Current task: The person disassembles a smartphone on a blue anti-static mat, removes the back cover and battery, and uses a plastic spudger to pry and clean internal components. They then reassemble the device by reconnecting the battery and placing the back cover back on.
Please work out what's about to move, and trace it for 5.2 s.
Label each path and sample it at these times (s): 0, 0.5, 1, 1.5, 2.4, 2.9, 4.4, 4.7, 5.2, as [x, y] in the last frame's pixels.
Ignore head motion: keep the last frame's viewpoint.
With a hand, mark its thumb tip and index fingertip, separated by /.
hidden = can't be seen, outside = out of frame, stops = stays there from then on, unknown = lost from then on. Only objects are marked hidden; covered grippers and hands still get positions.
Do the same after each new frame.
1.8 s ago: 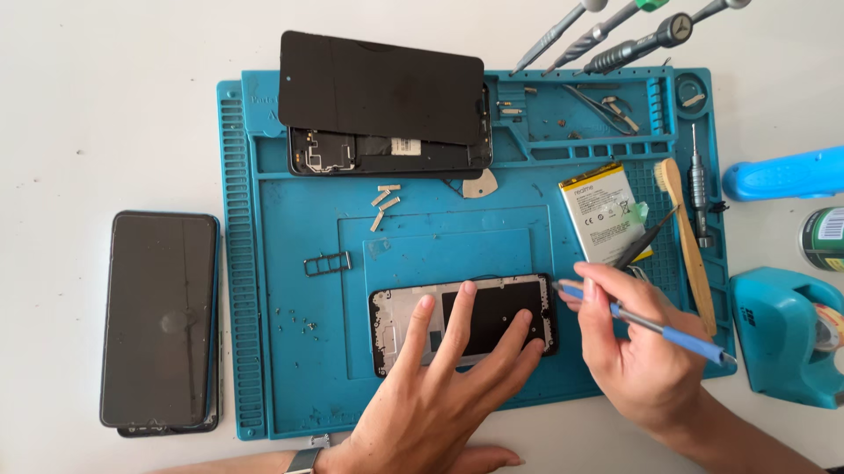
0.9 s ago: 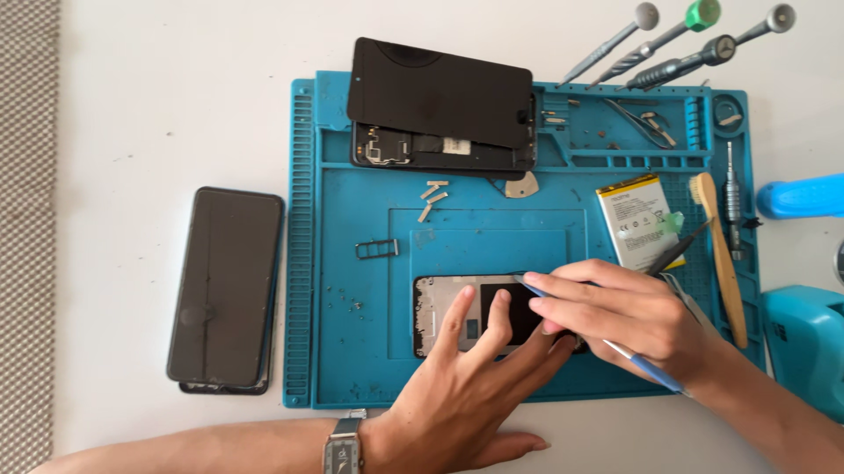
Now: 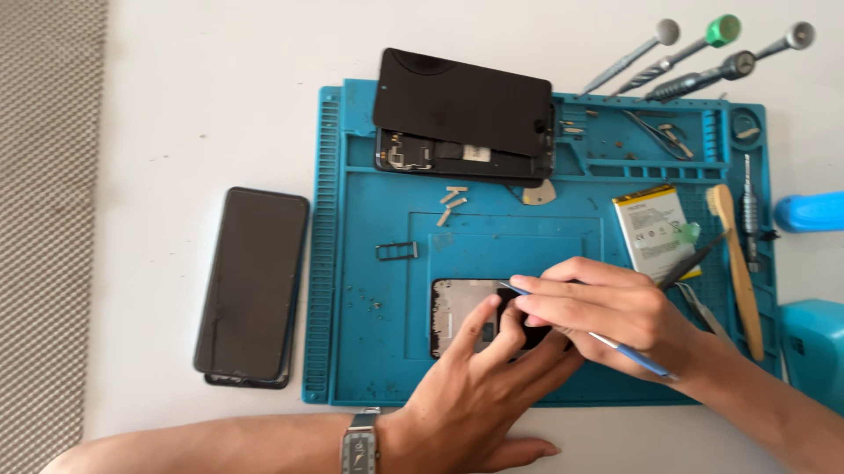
blue spudger pry tool: [588, 332] [562, 320] [521, 320] [523, 291] [511, 321] [520, 300] [522, 280] [522, 270] [520, 267]
left hand: [550, 460]/[572, 347] [546, 454]/[566, 349] [545, 442]/[567, 343] [549, 433]/[567, 342] [545, 437]/[564, 342] stops
right hand: [556, 316]/[529, 295] [527, 309]/[498, 286] [501, 320]/[463, 292] [495, 302]/[464, 289] [489, 319]/[460, 294] [493, 311]/[464, 302] [479, 287]/[459, 281] [478, 281]/[460, 275] [478, 280]/[459, 271]

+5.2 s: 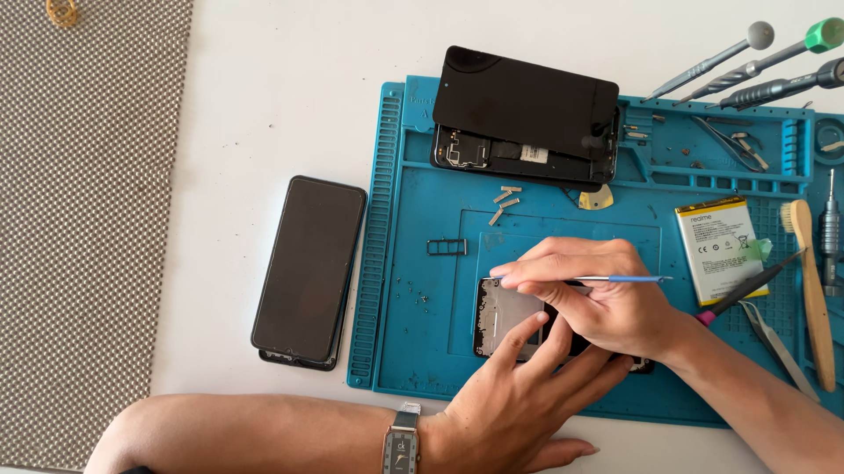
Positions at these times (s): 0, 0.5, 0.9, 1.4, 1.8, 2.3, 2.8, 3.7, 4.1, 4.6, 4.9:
opened smartphone chassis with circuit board: [564, 324] [565, 322] [564, 323] [565, 325] [597, 307] [582, 334] [582, 343] stops
blue spudger pry tool: [576, 278] [572, 247] [558, 246] [625, 276] [675, 322] [713, 369] [726, 309] [725, 316] [734, 323] stops
left hand: [590, 460]/[625, 364] [588, 458]/[625, 362] [585, 457]/[624, 366] [594, 455]/[610, 360] [593, 459]/[600, 362] [589, 456]/[618, 396] [606, 455]/[623, 352] [590, 397]/[621, 352] stops
right hand: [530, 287]/[510, 276] [518, 272]/[501, 268] [514, 270]/[501, 274] [594, 311]/[611, 283] [647, 319]/[679, 319] [656, 353]/[667, 367] [672, 279]/[672, 253] [663, 289]/[658, 270] [668, 286]/[665, 273] [676, 276]/[675, 258] [671, 284]/[668, 268]

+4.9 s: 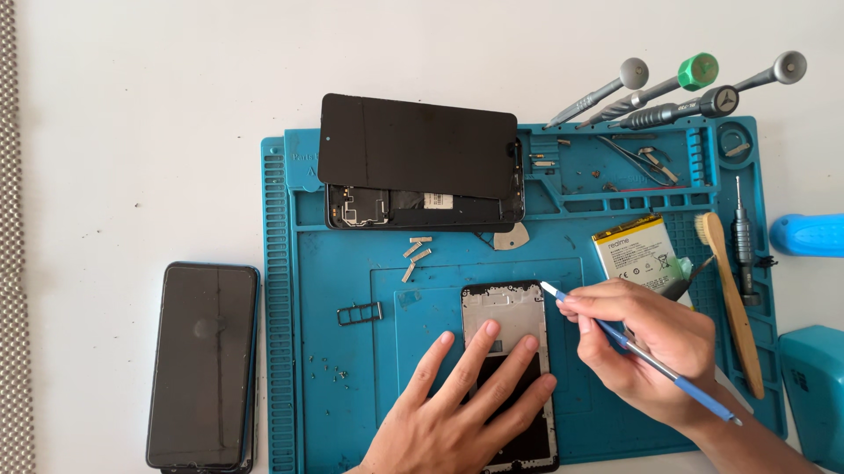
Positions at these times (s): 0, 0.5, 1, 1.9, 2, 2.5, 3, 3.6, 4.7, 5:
blue spudger pry tool: [641, 353] [636, 356] [623, 359] [594, 384] [591, 382] [601, 373] [581, 374] [535, 377] [557, 383] [554, 385]
left hand: [524, 438]/[548, 382] [524, 441]/[546, 381] [521, 438]/[548, 383] [519, 433]/[547, 379] [519, 439]/[547, 382] outside/[547, 382] outside/[545, 384] outside/[543, 389] stops
right hand: [578, 317]/[574, 301] [576, 325]/[571, 305] [585, 320]/[568, 289] [565, 345]/[563, 308] [564, 345]/[561, 306] [579, 345]/[557, 308] [556, 339]/[530, 305] [521, 350]/[494, 316] [550, 349]/[524, 312] [546, 352]/[524, 314]

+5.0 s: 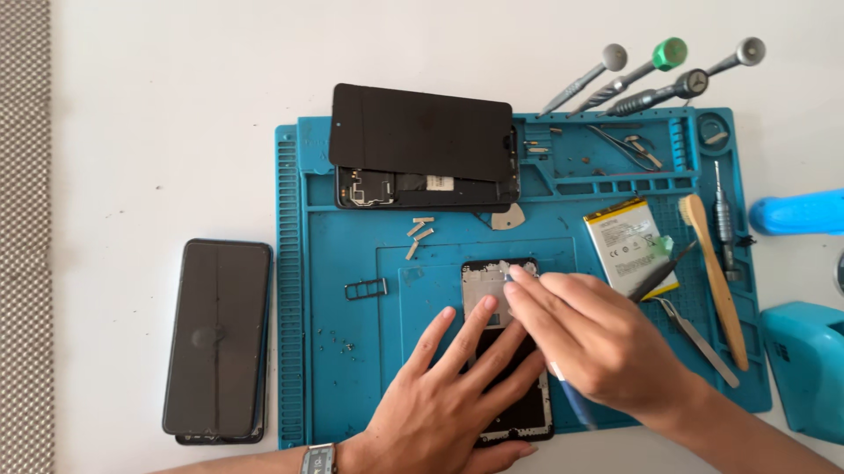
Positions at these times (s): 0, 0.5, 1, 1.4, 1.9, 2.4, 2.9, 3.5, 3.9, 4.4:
blue spudger pry tool: [549, 348] [580, 354] [657, 360] [655, 407] [596, 334] [591, 337] [604, 266] [583, 268] [554, 287] [555, 309]
left hand: [529, 457]/[539, 359] [533, 457]/[541, 356] [539, 454]/[521, 344] [526, 418]/[515, 411] [539, 460]/[526, 396] [514, 454]/[526, 408] stops
right hand: [541, 319]/[520, 283] [573, 325]/[558, 289] [599, 322]/[588, 300] [595, 420]/[570, 397] [556, 309]/[547, 281] [549, 313]/[539, 285] [546, 275]/[534, 257] [527, 275]/[514, 254] [505, 282]/[491, 264] [525, 293]/[485, 285]

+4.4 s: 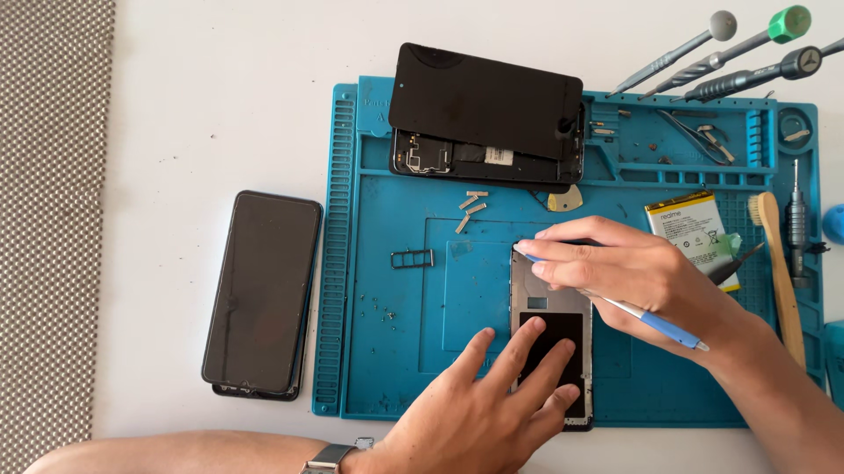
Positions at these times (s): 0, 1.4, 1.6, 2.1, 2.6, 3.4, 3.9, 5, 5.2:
opened smartphone chassis with circuit board: [551, 334] [546, 332] [546, 331] [616, 424] [560, 374] [559, 336] [524, 265] [548, 349] [550, 367]
blue spudger pry tool: [611, 299] [627, 410] [580, 376] [645, 385] [666, 278] [651, 255] [636, 274] [645, 298] [658, 320]
left hand: [546, 439]/[561, 394] [441, 408]/[444, 400] [463, 409]/[459, 386] outside/[629, 425] [596, 410]/[570, 371] outside [544, 370]/[520, 230] [575, 370]/[528, 287] [548, 333]/[541, 316]
right hand: [576, 281]/[538, 267] [555, 439]/[604, 368] [504, 420]/[595, 361] outside/[620, 379] [632, 293]/[618, 296] [631, 262]/[622, 285] [629, 276]/[610, 289] [598, 317]/[579, 291] [616, 313]/[584, 307]

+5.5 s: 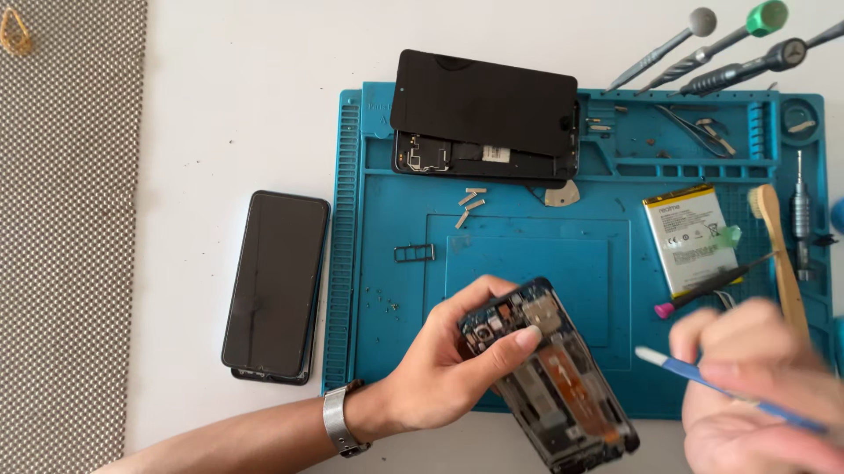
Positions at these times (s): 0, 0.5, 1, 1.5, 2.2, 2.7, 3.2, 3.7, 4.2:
opened smartphone chassis with circuit board: [549, 379] [531, 376] [526, 365] [527, 369] stops
blue spudger pry tool: [732, 391] [590, 379] [595, 391] [594, 390] [591, 387] [591, 386] [590, 387] [587, 393] [598, 394]
left hand: [529, 338]/[534, 325] [530, 340]/[541, 347] [526, 333]/[535, 340] [527, 331]/[534, 347] [528, 331]/[532, 356] [529, 337]/[533, 358] [531, 336]/[529, 364] [530, 339]/[528, 365] [530, 338]/[542, 354]
right hand: [777, 418]/[714, 364] [580, 416]/[575, 365] [595, 421]/[585, 376] [592, 416]/[578, 374] [579, 417]/[568, 374] [579, 419]/[568, 374] [575, 417]/[568, 371] [576, 417]/[572, 377] [588, 430]/[584, 378]

